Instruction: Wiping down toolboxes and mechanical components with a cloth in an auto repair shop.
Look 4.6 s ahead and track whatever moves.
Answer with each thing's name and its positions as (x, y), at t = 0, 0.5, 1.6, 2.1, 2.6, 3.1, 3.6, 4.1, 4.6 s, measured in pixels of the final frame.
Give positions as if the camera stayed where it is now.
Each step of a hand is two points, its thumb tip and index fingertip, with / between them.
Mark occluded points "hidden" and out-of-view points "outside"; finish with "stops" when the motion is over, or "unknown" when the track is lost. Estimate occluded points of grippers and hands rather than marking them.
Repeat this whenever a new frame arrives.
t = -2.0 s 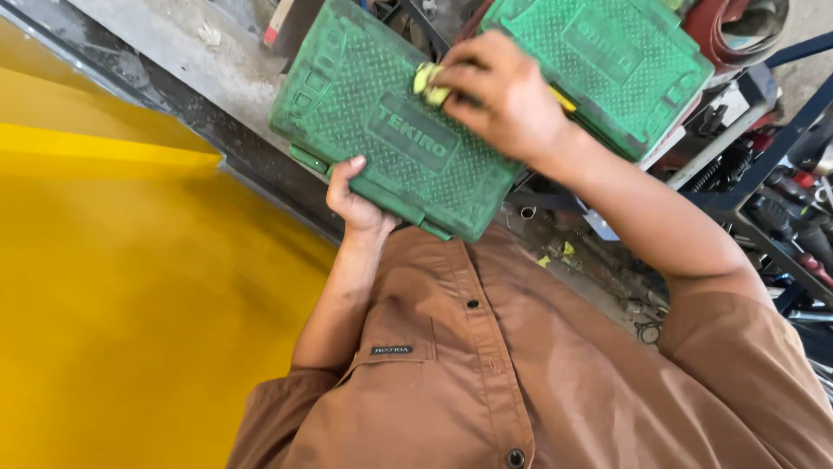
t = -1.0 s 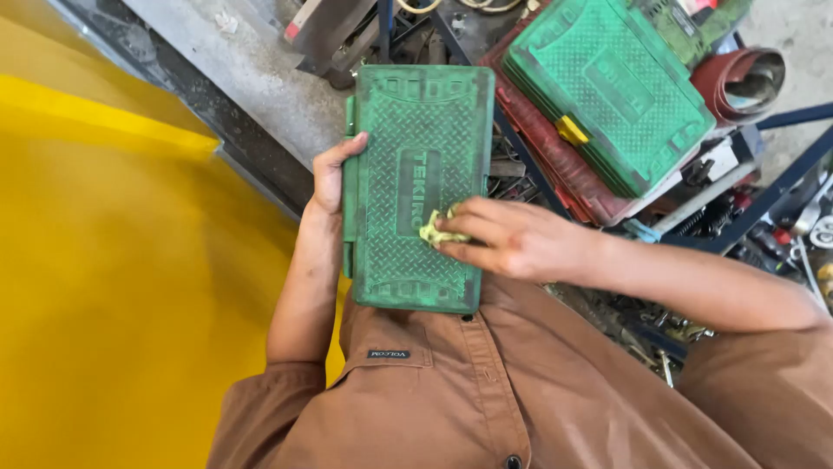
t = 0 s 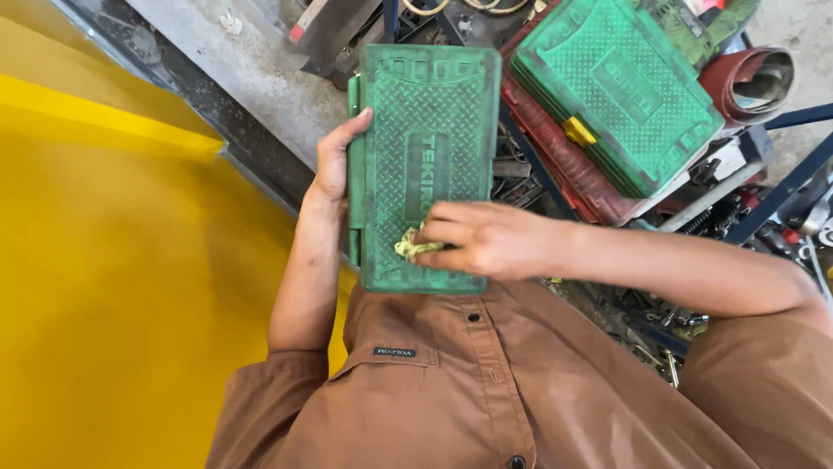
green Tekiro toolbox: (427, 169) (432, 166) (434, 186) (435, 193) (408, 173) (390, 159) (390, 137) (387, 124) (405, 113)
yellow-green cloth: (415, 244) (390, 226) (493, 66) (379, 105) (477, 151) (457, 155) (432, 150) (463, 191) (543, 188)
left hand: (365, 111)/(403, 115) (364, 109)/(406, 111) (376, 128)/(412, 126) (367, 123)/(402, 118) (348, 146)/(383, 127) (333, 136)/(386, 99) (331, 119)/(372, 95) (323, 109)/(360, 83) (329, 99)/(361, 69)
right hand: (446, 236)/(424, 231) (426, 234)/(397, 225) (520, 90)/(499, 75) (410, 121)/(385, 104) (496, 163)/(488, 147) (475, 162)/(464, 151) (457, 164)/(439, 150) (490, 204)/(471, 188) (546, 199)/(552, 195)

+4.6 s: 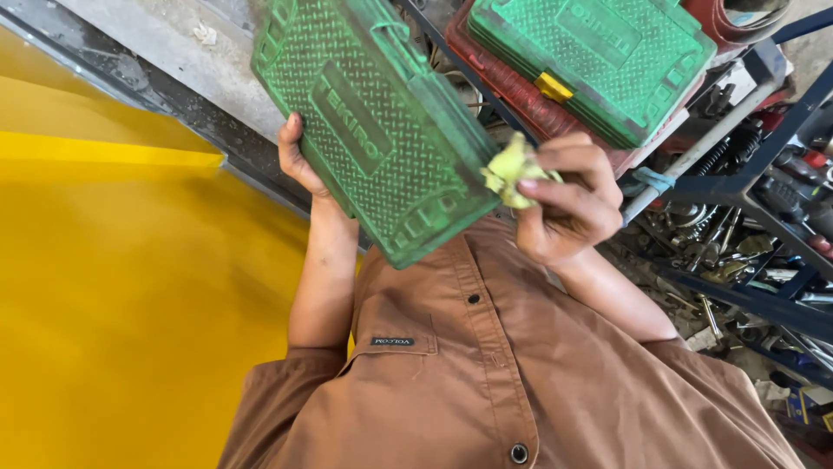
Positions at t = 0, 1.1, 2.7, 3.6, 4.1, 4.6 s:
green Tekiro toolbox: (371, 117) (342, 74) (589, 43) (665, 42) (673, 41) (657, 73)
yellow-green cloth: (513, 172) (438, 160) hidden (766, 89) (762, 89) (777, 96)
left hand: (291, 119)/(318, 82) (291, 121)/(312, 97) (534, 33)/(527, 14) (615, 32)/(598, 96) (606, 46)/(594, 80) (493, 35)/(483, 33)
right hand: (521, 183)/(522, 179) (441, 185)/(429, 175) unknown

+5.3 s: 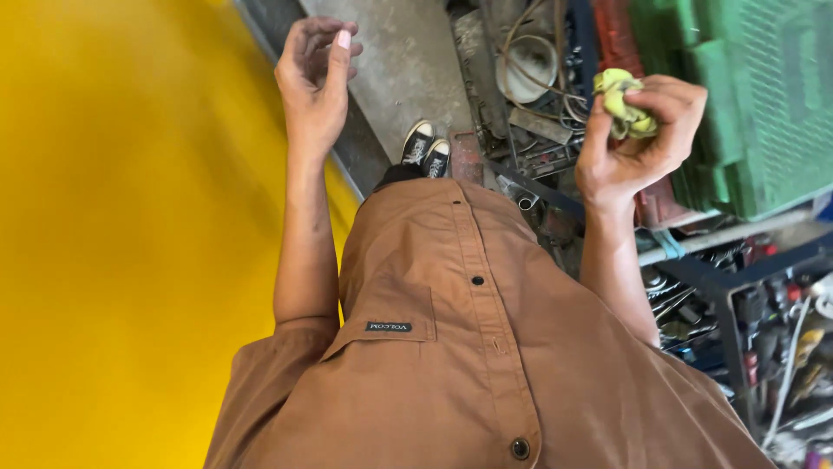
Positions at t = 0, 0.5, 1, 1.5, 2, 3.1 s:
yellow-green cloth: (623, 103) (443, 120) (432, 101) (452, 41) (484, 4) outside
left hand: (343, 37)/(340, 29) (258, 85)/(259, 76) (267, 87)/(268, 81) outside outside outside
right hand: (600, 101)/(628, 98) (437, 123)/(443, 111) (423, 107)/(428, 89) (438, 50)/(445, 29) (470, 18)/outside outside

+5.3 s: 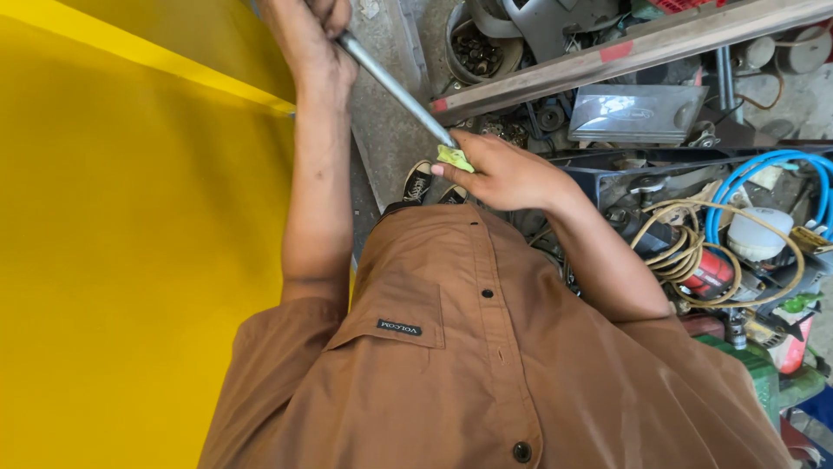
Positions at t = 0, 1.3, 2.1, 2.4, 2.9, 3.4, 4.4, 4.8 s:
yellow-green cloth: (454, 158) (468, 148) (651, 35) (675, 76) (705, 127) (742, 161) (782, 245) (804, 227)
long metal socket wrench: (404, 98) (452, 113) (560, 142) (573, 130) (581, 178) (586, 216) (631, 238) (651, 238)
left hand: outside (418, 12)/outside (542, 129)/(521, 179) (553, 162)/(527, 184) (556, 195)/(528, 219) (539, 216)/(511, 238) (587, 233)/(549, 251) (599, 234)/(564, 254)
right hand: (434, 163)/(451, 152) (435, 157)/(461, 165) (655, 13)/(640, 50) (708, 22)/(680, 60) (773, 125)/(713, 104) (772, 156)/(717, 166) outside/(822, 231) outside

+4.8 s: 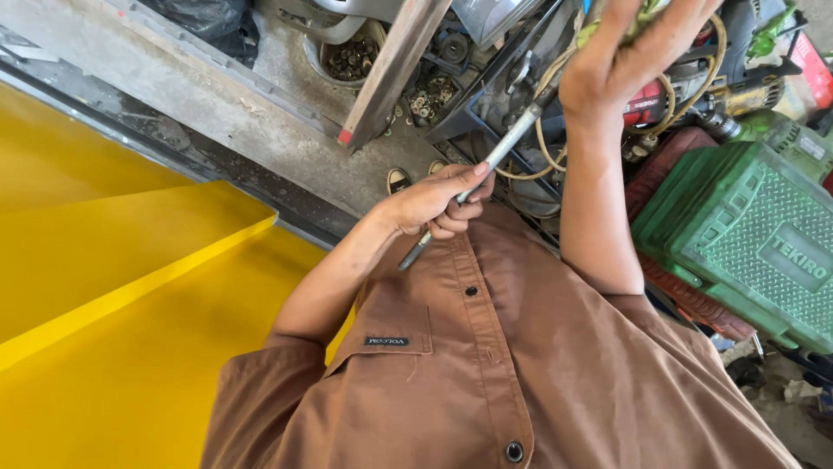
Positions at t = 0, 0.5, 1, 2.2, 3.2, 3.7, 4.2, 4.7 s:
yellow-green cloth: (625, 23) (649, 28) (530, 51) (725, 60) (618, 30) (629, 45) (625, 54) (501, 127)
long metal socket wrench: (510, 138) (479, 113) (452, 100) (520, 85) (487, 85) (550, 46) hidden hidden
silver radiator cap: hidden hidden hidden (701, 21) (586, 8) (601, 17) (596, 32) (464, 108)
left hand: (477, 164)/(466, 200) (463, 138)/(452, 169) (443, 124)/(436, 152) (517, 101)/(502, 113) (477, 111)/(468, 112) (551, 69)/(546, 63) (551, 79)/(556, 79) (441, 77)/(464, 80)
right hand: (654, 2)/outside outside (497, 74)/(551, 57) (734, 15)/(751, 2) (600, 12)/(602, 10) (612, 23)/(624, 24) (607, 35)/(617, 21) (469, 116)/(471, 95)

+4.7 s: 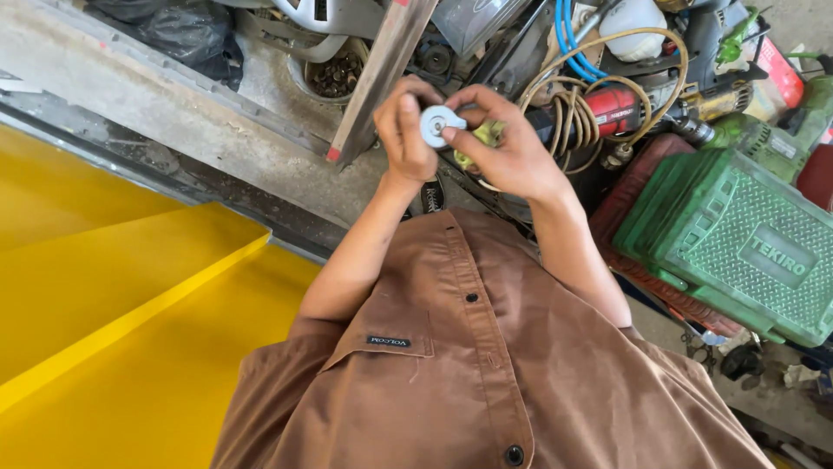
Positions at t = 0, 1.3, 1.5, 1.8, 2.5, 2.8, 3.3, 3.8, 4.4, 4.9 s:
yellow-green cloth: (478, 141) (398, 164) (392, 178) (395, 170) (394, 180) (401, 163) (456, 131) (419, 146) (445, 130) (441, 137)
silver radiator cap: (440, 125) (372, 165) (369, 160) (364, 167) (381, 182) (391, 175) (306, 99) (391, 135) (395, 133) (453, 160)
left hand: (414, 98)/(439, 98) (327, 161)/(388, 152) (320, 158)/(381, 151) (315, 171)/(383, 150) (349, 185)/(409, 165) (338, 168)/(413, 169) (287, 118)/(304, 96) (397, 154)/(404, 140) (397, 154)/(401, 131) (434, 174)/(439, 148)
right hand: (445, 133)/(446, 111) (404, 177)/(387, 162) (391, 191)/(371, 177) (396, 181)/(379, 166) (392, 197)/(377, 179) (402, 178)/(391, 162) (452, 137)/(451, 116) (425, 151)/(414, 133) (444, 129)/(438, 114) (473, 132)/(450, 132)

